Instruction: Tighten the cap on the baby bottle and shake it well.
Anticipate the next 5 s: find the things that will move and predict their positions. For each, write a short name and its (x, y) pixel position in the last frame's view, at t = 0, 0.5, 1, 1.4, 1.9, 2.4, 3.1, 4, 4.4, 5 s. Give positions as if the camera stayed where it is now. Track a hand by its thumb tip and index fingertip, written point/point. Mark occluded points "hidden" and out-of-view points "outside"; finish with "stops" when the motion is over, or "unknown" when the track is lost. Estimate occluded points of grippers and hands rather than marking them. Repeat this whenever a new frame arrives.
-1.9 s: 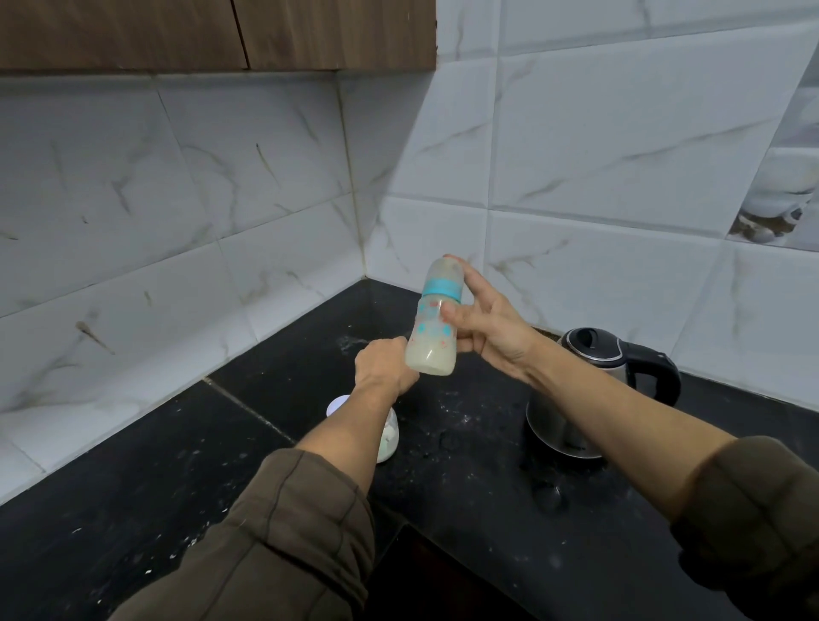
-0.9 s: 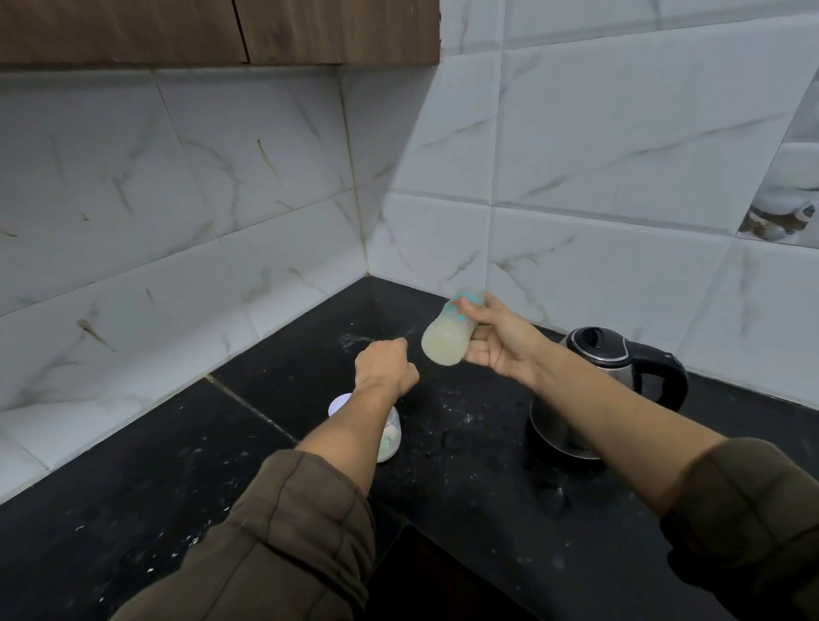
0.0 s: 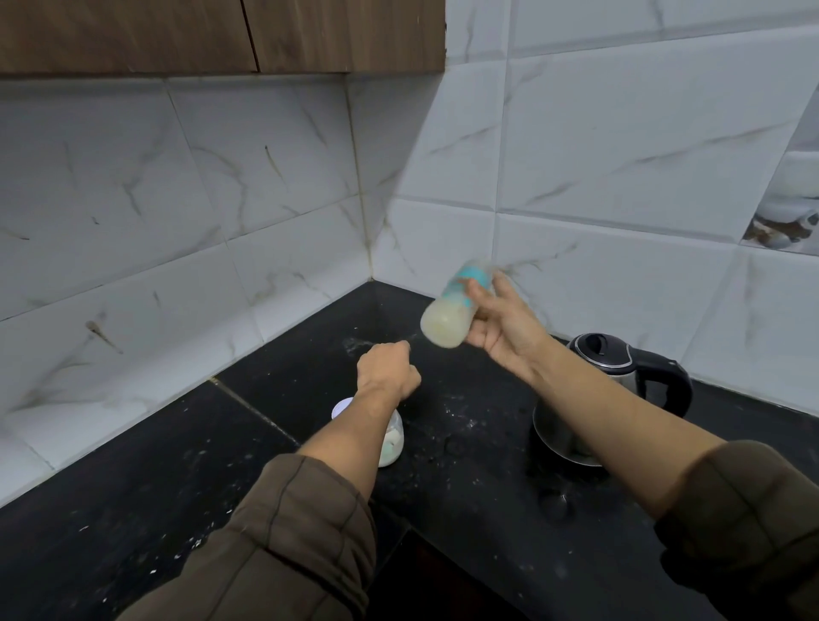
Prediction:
baby bottle with teal collar: (458, 305) (466, 277) (463, 282) (461, 286) (454, 326) (450, 346) (453, 322) (437, 331) (449, 335) (457, 285)
right hand: (469, 282)/(471, 268) (470, 262)/(477, 243) (464, 276)/(471, 250) (465, 277)/(476, 248) (458, 300)/(461, 301) (450, 319)/(446, 314) (460, 293)/(456, 298) (438, 307)/(435, 307) (449, 311)/(445, 313) (465, 268)/(461, 242)

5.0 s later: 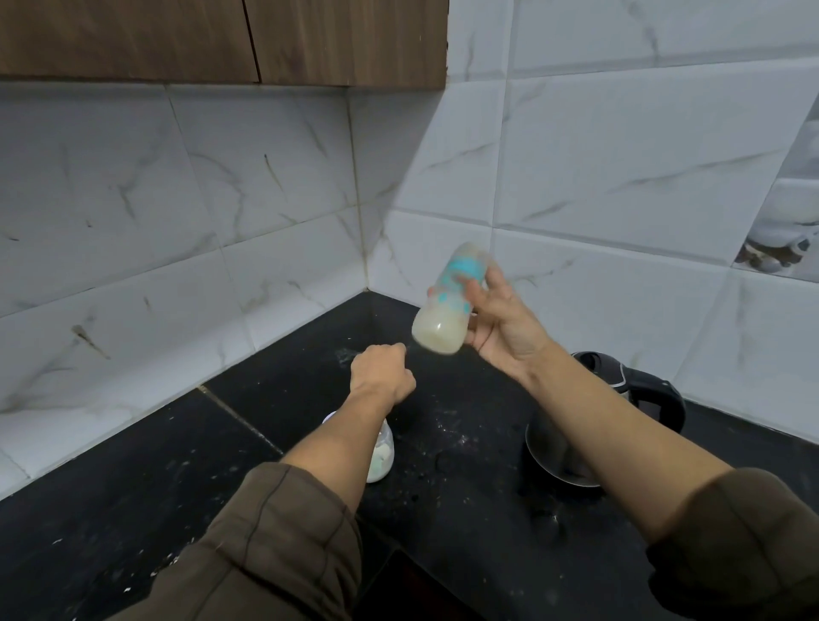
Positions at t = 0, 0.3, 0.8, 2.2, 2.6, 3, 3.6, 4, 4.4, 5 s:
baby bottle with teal collar: (452, 300) (445, 323) (463, 302) (470, 315) (463, 321) (460, 327) (459, 310) (455, 307) (449, 318) (457, 327)
right hand: (460, 283)/(457, 257) (446, 315)/(445, 268) (465, 292)/(471, 261) (477, 298)/(477, 289) (468, 304)/(466, 296) (462, 310)/(461, 302) (474, 284)/(471, 271) (462, 290)/(465, 258) (454, 306)/(460, 262) (457, 311)/(463, 289)

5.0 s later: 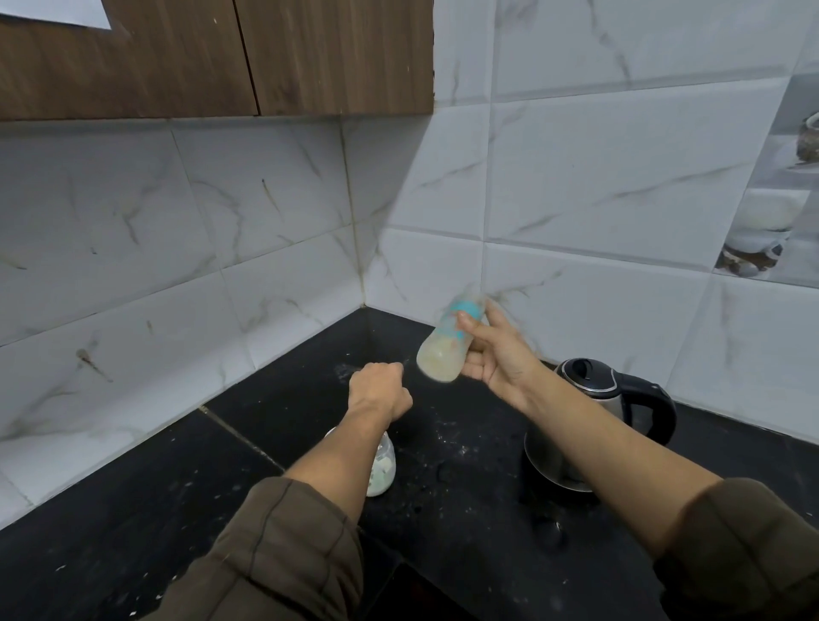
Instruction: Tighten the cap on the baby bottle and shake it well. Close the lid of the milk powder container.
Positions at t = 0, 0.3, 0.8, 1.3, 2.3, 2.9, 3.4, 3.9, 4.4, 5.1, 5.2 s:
baby bottle with teal collar: (452, 338) (451, 344) (437, 349) (446, 338) (447, 329) (461, 420) (460, 451) (445, 463) stops
left hand: (397, 388)/(396, 379) (397, 389)/(397, 378) (403, 386)/(398, 377) (396, 385)/(396, 375) (397, 385)/(396, 374) (395, 401)/(397, 389) (392, 409)/(393, 398) (367, 383)/(372, 371) (305, 389)/(310, 377) (282, 415)/(289, 406) (283, 415)/(289, 405)
right hand: (451, 323)/(457, 302) (455, 323)/(457, 315) (440, 328)/(441, 313) (449, 320)/(459, 300) (450, 317)/(458, 282) (449, 432)/(463, 395) (452, 469)/(459, 428) (441, 394)/(455, 373) (349, 406)/(346, 395) (329, 454)/(334, 424) (333, 452)/(335, 424)

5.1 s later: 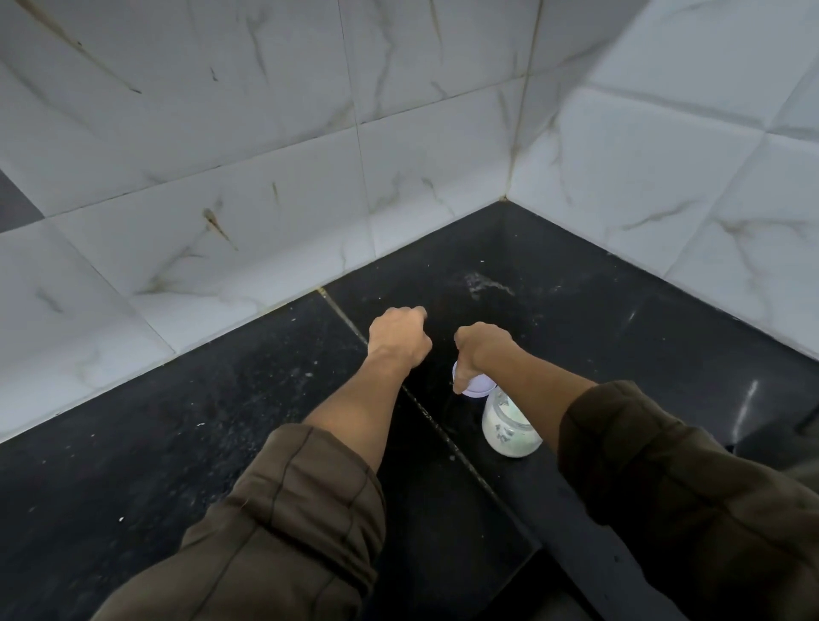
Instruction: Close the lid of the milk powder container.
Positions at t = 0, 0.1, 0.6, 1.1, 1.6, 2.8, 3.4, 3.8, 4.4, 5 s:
lavender round lid: (475, 382) (476, 381) (474, 361) (514, 314) (537, 396) (517, 397) (515, 399) (515, 392) stops
left hand: (412, 331)/(419, 319) (413, 331)/(419, 318) (421, 337)/(423, 323) (454, 362)/(456, 345) (495, 437)/(479, 374) (538, 449)/(502, 394) (536, 446)/(498, 392) (537, 443)/(502, 392) (538, 447)/(503, 396) (527, 441)/(502, 398)
right hand: (461, 391)/(466, 353) (465, 389)/(468, 353) (464, 370)/(469, 338) (495, 325)/(520, 292) (523, 423)/(552, 396) (507, 425)/(518, 358) (509, 431)/(509, 370) (499, 413)/(521, 369) (493, 389)/(534, 366) (495, 390)/(529, 374)

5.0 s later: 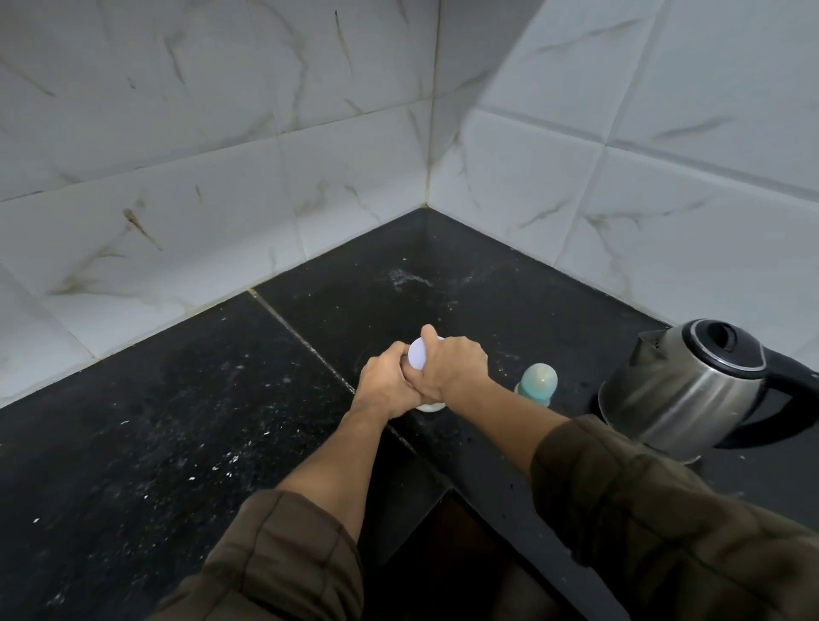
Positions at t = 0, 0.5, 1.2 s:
lavender round lid: (420, 353) (502, 304) (557, 326)
clear milk powder jar: (430, 391) (501, 340) (557, 361)
left hand: (437, 398)/(416, 366) (498, 350)/(459, 295) (528, 315)/(510, 276)
right hand: (408, 356)/(437, 343) (489, 316)/(520, 292) (532, 332)/(573, 299)

